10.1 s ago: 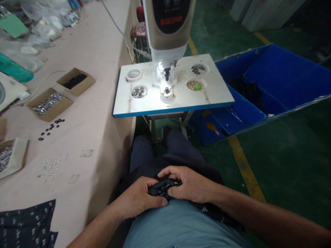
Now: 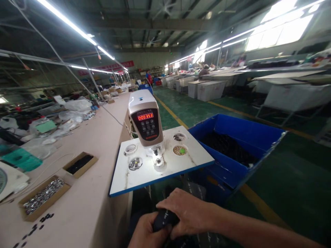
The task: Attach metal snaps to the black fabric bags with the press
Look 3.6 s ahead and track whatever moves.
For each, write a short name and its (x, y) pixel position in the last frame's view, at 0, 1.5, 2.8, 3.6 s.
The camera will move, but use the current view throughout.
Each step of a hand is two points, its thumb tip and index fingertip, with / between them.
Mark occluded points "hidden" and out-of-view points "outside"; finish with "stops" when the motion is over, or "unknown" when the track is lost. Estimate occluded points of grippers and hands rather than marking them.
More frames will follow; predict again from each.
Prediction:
black patterned fabric bag: (181, 224) (167, 186) (165, 180) (165, 180)
right hand: (173, 242)/(159, 215) (161, 161)/(163, 162) (159, 156)/(160, 157) (161, 155)/(162, 157)

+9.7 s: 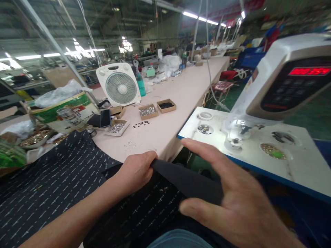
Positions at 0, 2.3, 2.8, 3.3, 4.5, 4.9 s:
black patterned fabric bag: (153, 203) hidden hidden hidden (199, 212) (195, 213)
small black snap piece: hidden hidden (150, 123) (162, 141) (200, 216) (195, 218)
right hand: (182, 195)/(185, 146) (154, 127)/(153, 128) (151, 123)/(150, 124) (162, 140)/(163, 140) (203, 221)/(200, 205) (200, 222)/(192, 205)

